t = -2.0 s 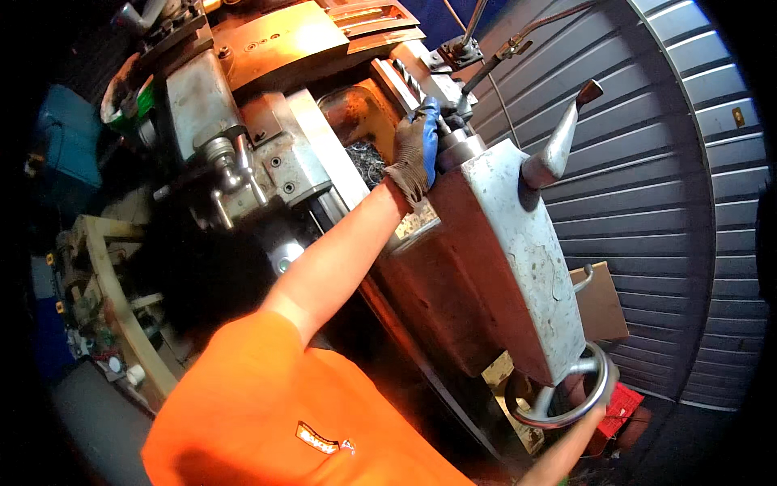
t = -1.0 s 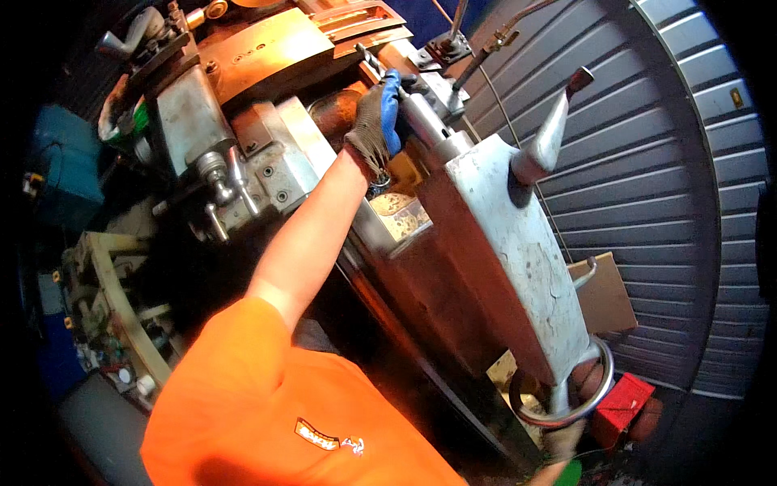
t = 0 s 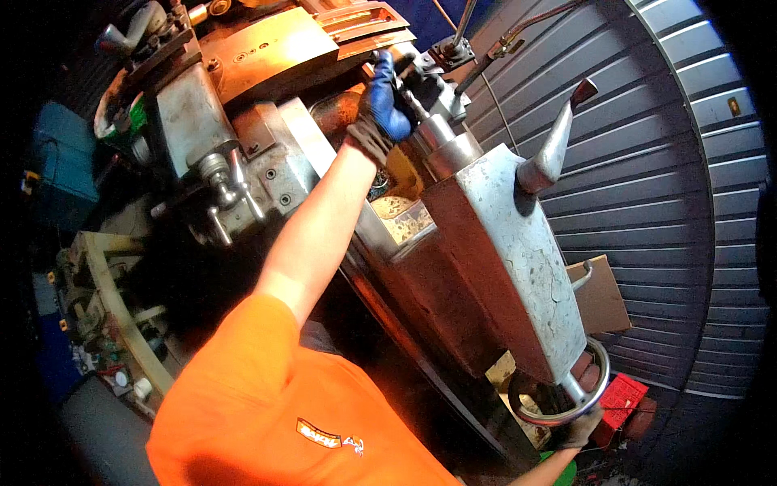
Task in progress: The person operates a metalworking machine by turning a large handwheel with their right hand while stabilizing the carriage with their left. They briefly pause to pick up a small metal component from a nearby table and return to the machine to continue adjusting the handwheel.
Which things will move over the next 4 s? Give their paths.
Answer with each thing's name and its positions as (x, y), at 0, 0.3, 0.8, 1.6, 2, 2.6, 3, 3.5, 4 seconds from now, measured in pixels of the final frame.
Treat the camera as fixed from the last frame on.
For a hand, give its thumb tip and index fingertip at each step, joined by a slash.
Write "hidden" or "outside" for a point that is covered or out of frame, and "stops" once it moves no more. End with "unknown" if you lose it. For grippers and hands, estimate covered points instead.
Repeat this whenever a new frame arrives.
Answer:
twist drill bit: (391, 80) (393, 79) (391, 87) (407, 104) (406, 108) outside stops
grey lathe tailstock: (507, 258) (507, 258) (507, 258) (507, 258) (507, 258) (502, 257) (499, 262) (466, 213) (456, 171)
left hand: (381, 52)/(411, 58) (372, 37)/(398, 47) (368, 38)/(386, 55) (400, 48)/(400, 74) (396, 57)/(406, 73) (471, 187)/(441, 156) (474, 200)/(429, 158) (405, 123)/(393, 104) (367, 60)/(371, 52)
right hand: (578, 398)/(578, 399) (569, 369)/(568, 362) (529, 382)/(527, 376) (543, 381)/(544, 368) (547, 383)/(554, 370) (538, 363)/(553, 352) (548, 349)/(562, 340) (534, 348)/(551, 341) (519, 314)/(539, 303)

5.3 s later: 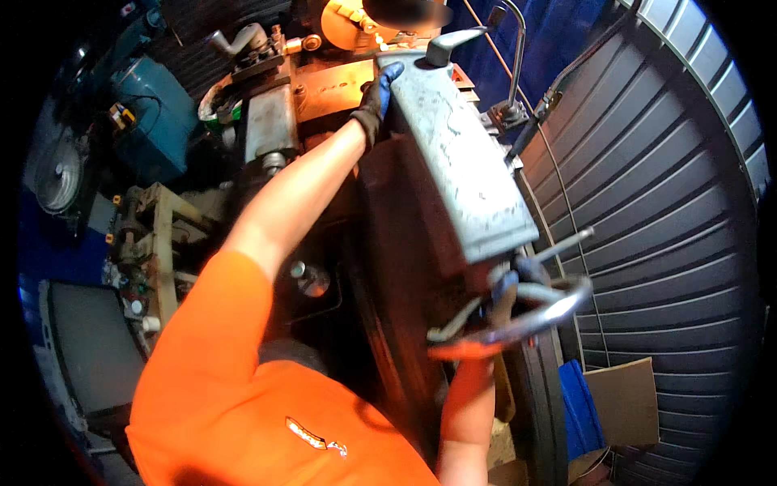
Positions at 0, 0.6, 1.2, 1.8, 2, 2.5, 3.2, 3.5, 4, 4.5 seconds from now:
grey lathe tailstock: (449, 158) (443, 151) (455, 146) (412, 117) (404, 103) (391, 106) (391, 101) (397, 104) (411, 124) (411, 124)
large chrome handwheel: (510, 316) (510, 316) (510, 316) (510, 316) (510, 316) (510, 316) (510, 316) (510, 316) (510, 301) (507, 290)
grey locking lever with conical base and knob: (459, 39) (459, 39) (459, 39) (459, 39) (459, 39) (459, 39) (459, 39) (459, 39) (461, 46) (488, 59)
thin grey clamp lever: (563, 245) (563, 245) (563, 245) (563, 245) (532, 209) (519, 211) (502, 215) (493, 217) stops
left hand: (399, 68)/(420, 78) (393, 75)/(405, 78) (411, 66)/(411, 74) (519, 187)/(516, 153) (513, 196)/(509, 162) (520, 178)/(517, 165) (533, 202)/(528, 181) (526, 158)/(523, 134) (483, 47)/(476, 28) (517, 79)/(515, 68)
right hand: (508, 281)/(526, 275) (486, 292)/(504, 287) (511, 265)/(534, 261) (601, 244)/(591, 237) (601, 207)/(581, 207) (628, 146)/(641, 131) (507, 221)/(561, 203) (566, 384)/(583, 344) (461, 341)/(478, 335) (482, 334)/(508, 332)

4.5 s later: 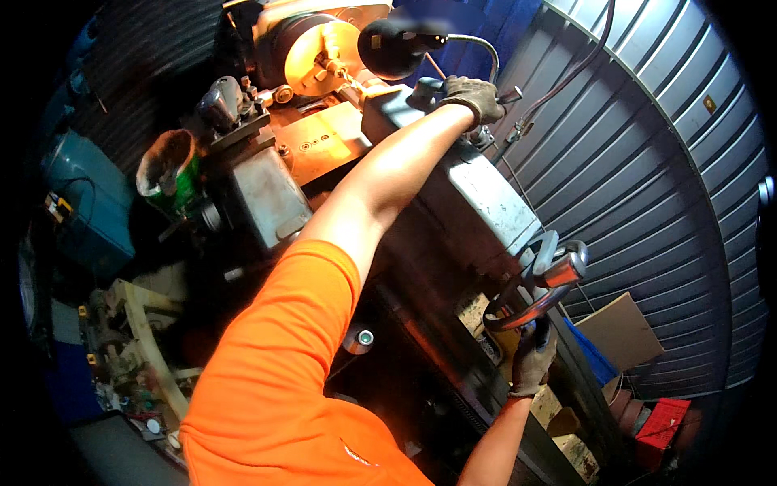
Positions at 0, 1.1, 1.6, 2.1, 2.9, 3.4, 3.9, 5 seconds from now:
large chrome handwheel: (534, 286) (540, 271) (538, 282) (539, 281) (534, 284) (528, 285) (523, 276) (533, 283)
long dark control lever: hidden (329, 378) (335, 374) (335, 385) (347, 377) (331, 382) (322, 389) (322, 389)
left hand: (497, 115)/(488, 101) (268, 350)/(265, 344) (323, 387)/(314, 379) (330, 397)/(326, 396) (346, 392)/(344, 385) (327, 385)/(322, 365) (444, 249)/(452, 225) (519, 203)/(505, 182)
right hand: (528, 322)/(538, 314) (482, 302)/(494, 298) (487, 320)/(501, 315) (497, 317)/(508, 308) (504, 329)/(507, 317) (551, 298)/(563, 281) (542, 264)/(550, 244) (560, 297)/(569, 278)

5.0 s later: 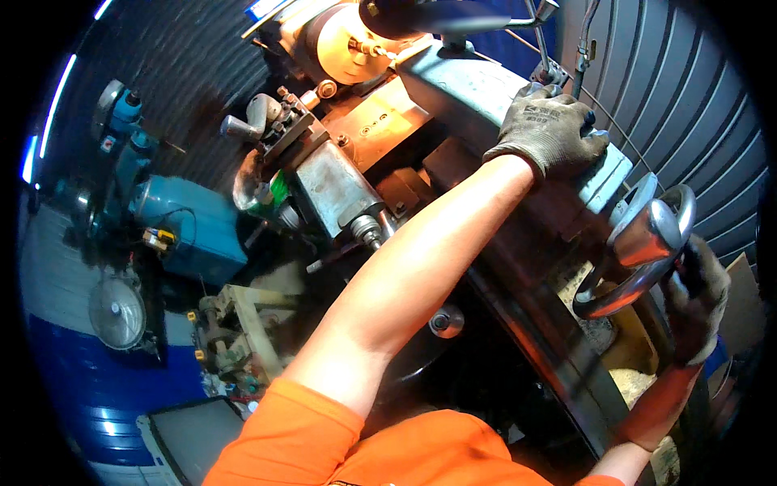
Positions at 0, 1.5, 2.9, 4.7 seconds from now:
right hand: (667, 269)/(677, 240) (601, 291)/(607, 280) (606, 344)/(613, 320) (680, 223)/(687, 177)

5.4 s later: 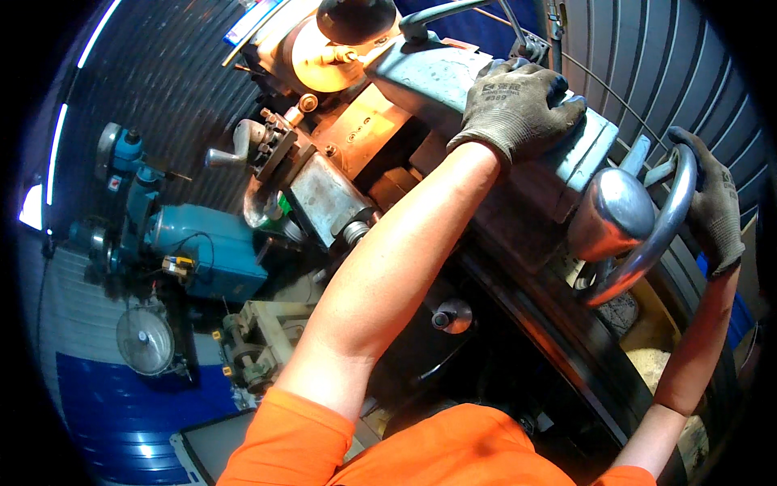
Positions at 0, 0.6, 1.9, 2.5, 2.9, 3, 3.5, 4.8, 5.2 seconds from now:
right hand: (678, 177)/(680, 133) (671, 176)/(675, 132) (667, 174)/(669, 145) (664, 175)/(667, 149) (663, 175)/(664, 156) (663, 175)/(665, 156) (662, 178)/(664, 161) (598, 301)/(614, 259) (569, 298)/(571, 268)

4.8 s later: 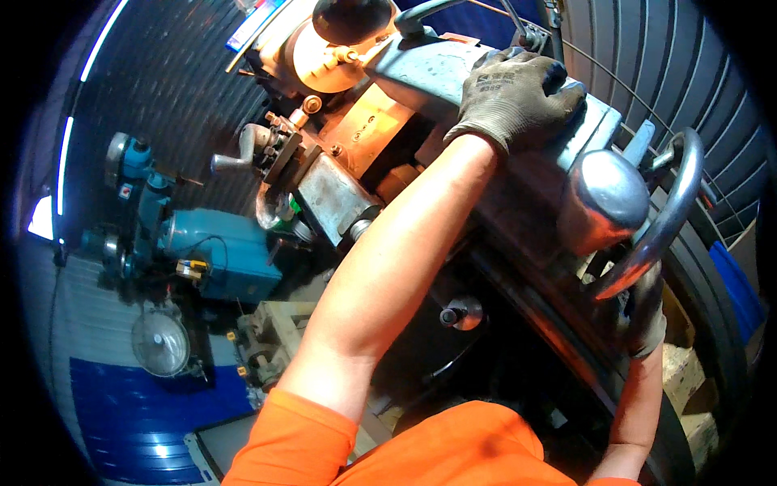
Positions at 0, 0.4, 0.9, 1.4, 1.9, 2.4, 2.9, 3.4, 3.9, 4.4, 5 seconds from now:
right hand: (608, 295)/(623, 251) (578, 292)/(580, 261) (595, 302)/(570, 277) (607, 290)/(573, 273) (590, 287)/(580, 279) (587, 278)/(588, 261) (630, 258)/(599, 240) (567, 298)/(585, 266) (603, 272)/(588, 263) (581, 289)/(579, 271) (592, 282)/(577, 281)

